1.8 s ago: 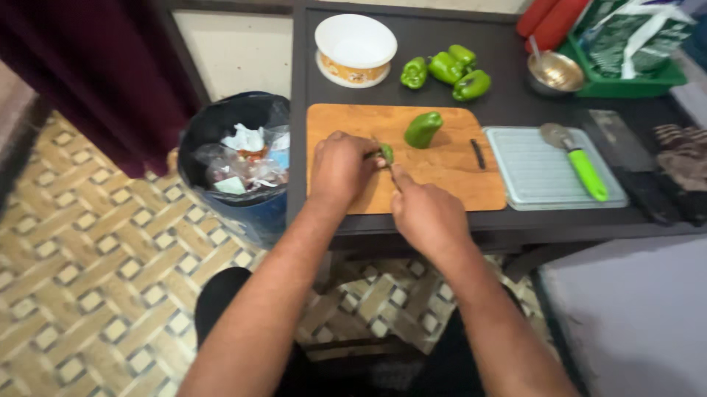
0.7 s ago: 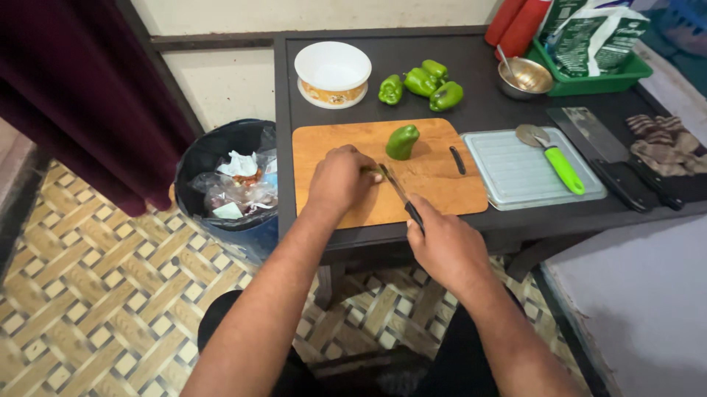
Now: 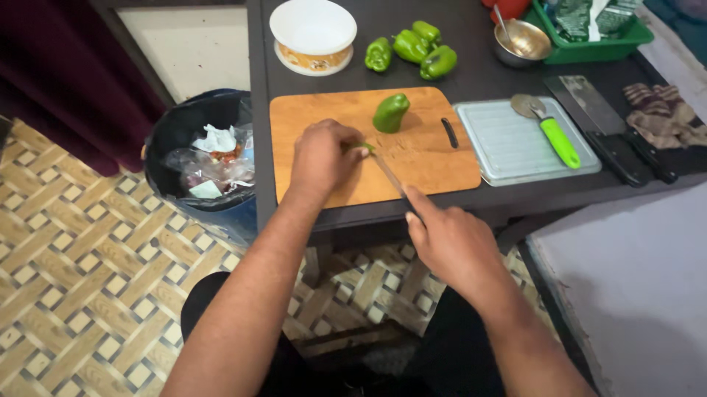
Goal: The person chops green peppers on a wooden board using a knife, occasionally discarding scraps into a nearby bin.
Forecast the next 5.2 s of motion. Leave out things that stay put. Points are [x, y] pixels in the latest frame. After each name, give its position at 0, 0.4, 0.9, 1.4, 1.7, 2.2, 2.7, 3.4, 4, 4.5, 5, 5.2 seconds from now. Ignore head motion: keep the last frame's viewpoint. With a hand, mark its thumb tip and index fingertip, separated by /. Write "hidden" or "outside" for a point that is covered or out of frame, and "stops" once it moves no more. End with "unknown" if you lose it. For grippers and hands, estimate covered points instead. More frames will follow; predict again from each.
small black-handled knife: [402, 192] [385, 175] [403, 186] [378, 169] [393, 190] [374, 172] [394, 191] [377, 183] [369, 169] [383, 188] [365, 168] [390, 192]
left hand: [366, 155]/[360, 143] [366, 153]/[358, 143] [365, 152]/[354, 136] [360, 152]/[354, 143] [359, 150]/[353, 143] [354, 155]/[352, 142] [358, 153]/[353, 143] [354, 149]/[350, 144] stops
right hand: [414, 223]/[413, 190] [394, 194]/[394, 165] [411, 215]/[410, 183] [386, 193]/[384, 162] [406, 221]/[405, 185] [380, 196]/[382, 168] [402, 221]/[402, 185] [380, 210]/[385, 180] [378, 198]/[380, 169] [388, 223]/[391, 187] [372, 194]/[376, 166] [406, 220]/[405, 186]

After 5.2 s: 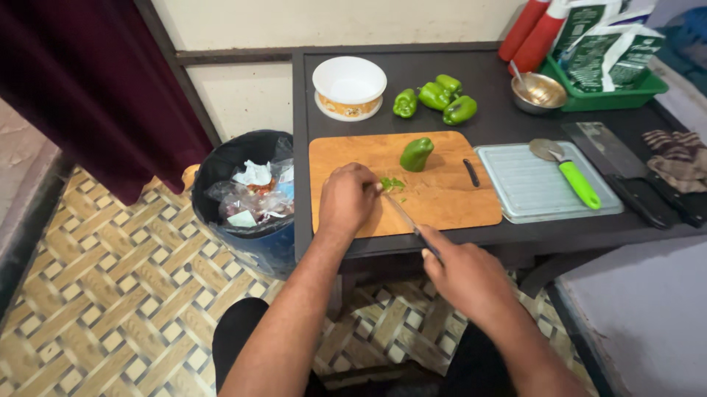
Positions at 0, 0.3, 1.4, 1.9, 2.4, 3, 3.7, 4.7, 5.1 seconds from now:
small black-handled knife: [415, 228] [447, 220] [387, 209] [389, 218] [380, 205] [384, 212] [393, 219] [421, 232] [405, 216]
small green pepper slice: [377, 185] [373, 185] [360, 186] [362, 191] [358, 187] [359, 190] [361, 183] [369, 184] [368, 186]
left hand: [377, 188]/[374, 184] [361, 177]/[372, 165] [363, 191]/[358, 178] [363, 192]/[359, 183] [363, 191]/[358, 181] [364, 192]/[359, 186] [361, 190]/[358, 188] [364, 186]/[379, 172] [374, 195]/[366, 186]
right hand: [431, 255]/[429, 223] [462, 230]/[454, 210] [391, 228]/[392, 201] [395, 237]/[392, 210] [386, 223]/[385, 197] [390, 232]/[392, 207] [402, 242]/[402, 213] [430, 258]/[432, 224] [411, 238]/[416, 209]

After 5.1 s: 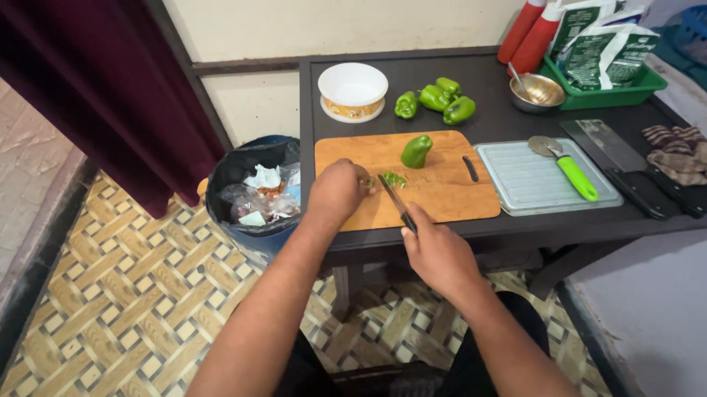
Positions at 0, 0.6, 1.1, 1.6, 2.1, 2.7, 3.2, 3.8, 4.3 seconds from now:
small black-handled knife: [402, 211] [376, 194] [399, 213] [381, 208] [381, 207] [393, 212] [377, 205] [380, 206] [390, 218]
left hand: [372, 191]/[366, 183] [369, 191]/[364, 182] [371, 193]/[362, 184] [364, 188]/[362, 181] [364, 189]/[360, 183] [364, 192]/[357, 178] [359, 189]/[358, 182] [361, 185]/[358, 179] [358, 188]/[353, 168]
right hand: [407, 232]/[413, 204] [385, 215]/[382, 188] [406, 237]/[407, 207] [386, 224]/[384, 197] [387, 222]/[385, 196] [399, 234]/[400, 203] [386, 222]/[382, 195] [388, 222]/[386, 195] [402, 243]/[399, 215]

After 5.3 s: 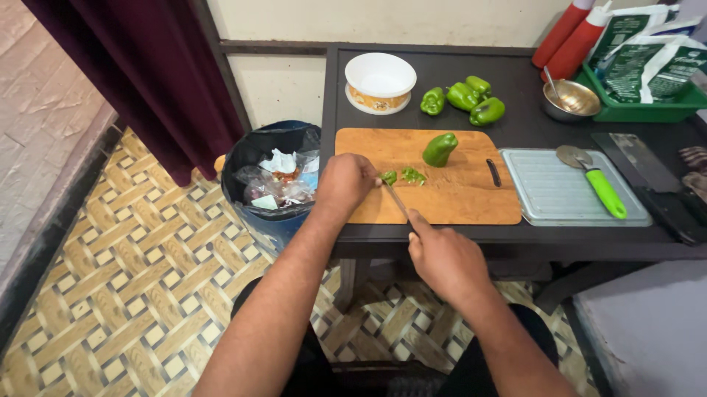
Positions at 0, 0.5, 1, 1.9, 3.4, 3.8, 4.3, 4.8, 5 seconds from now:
small black-handled knife: [408, 215] [392, 201] [406, 212] [413, 214] [405, 217] [393, 210] [396, 210] [392, 205] [419, 222]
left hand: [377, 181]/[372, 179] [374, 184]/[374, 177] [373, 181]/[373, 174] [368, 166]/[366, 162] [373, 182]/[369, 180] stops
right hand: [411, 239]/[412, 213] [398, 219]/[399, 194] [412, 234]/[413, 205] [418, 233]/[420, 206] [412, 239]/[413, 212] [398, 228]/[399, 202] [400, 230]/[403, 203] [398, 224]/[399, 199] [424, 242]/[424, 215]

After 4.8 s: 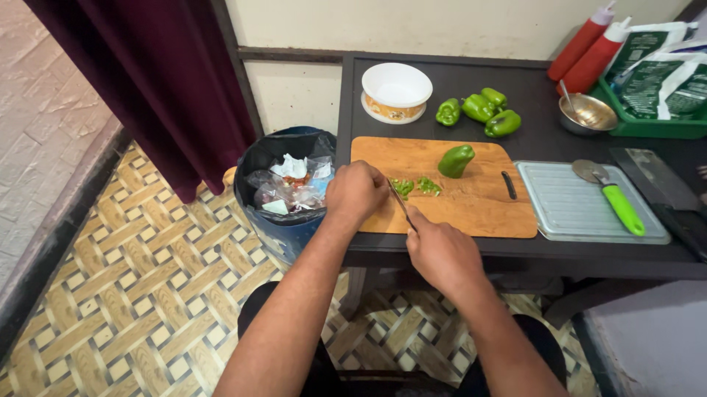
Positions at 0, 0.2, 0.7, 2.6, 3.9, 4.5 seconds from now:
small black-handled knife: [405, 213] [432, 231] [416, 209] [471, 130] [467, 208] [455, 207]
large green pepper half: [455, 161] [455, 161] [455, 161] [460, 157] [377, 150] [378, 161]
chopped green pepper bits: [418, 186] [418, 186] [418, 186] [418, 186] [427, 180] [436, 171]
left hand: [382, 188]/[381, 187] [385, 189]/[382, 188] [385, 179]/[384, 171] [424, 358]/[415, 355] [401, 157]/[378, 137] [389, 162]/[379, 139]
right hand: [412, 232]/[413, 207] [437, 251]/[437, 224] [419, 226]/[421, 209] [444, 153]/[475, 138] [482, 220]/[477, 206] [468, 221]/[465, 205]

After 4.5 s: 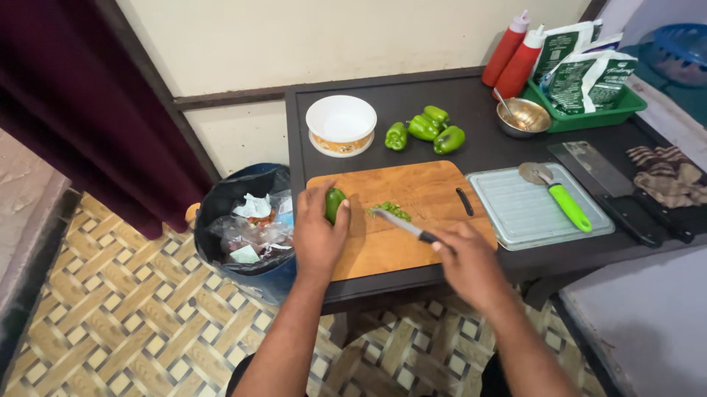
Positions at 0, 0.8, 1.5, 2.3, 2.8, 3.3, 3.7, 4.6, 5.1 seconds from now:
small black-handled knife: [420, 234] [425, 191] [442, 202] [451, 213] [448, 196] [457, 184] [408, 233] [404, 241] [408, 240]
large green pepper half: [334, 204] [342, 203] [346, 203] [343, 201] [343, 201] [349, 213] [351, 221] [346, 215] [348, 216]
left hand: [346, 202]/[332, 180] [342, 202]/[331, 182] [350, 201]/[334, 184] [402, 209]/[402, 195] [332, 191]/[327, 171] [350, 224]/[340, 191] [349, 224]/[348, 198] [355, 218]/[341, 212] [336, 229]/[342, 190]
right hand: [434, 246]/[429, 230] [442, 196]/[437, 186] [460, 212]/[452, 199] [470, 227]/[461, 208] [445, 212]/[450, 209] [457, 199]/[453, 202] [411, 259]/[414, 249] stops

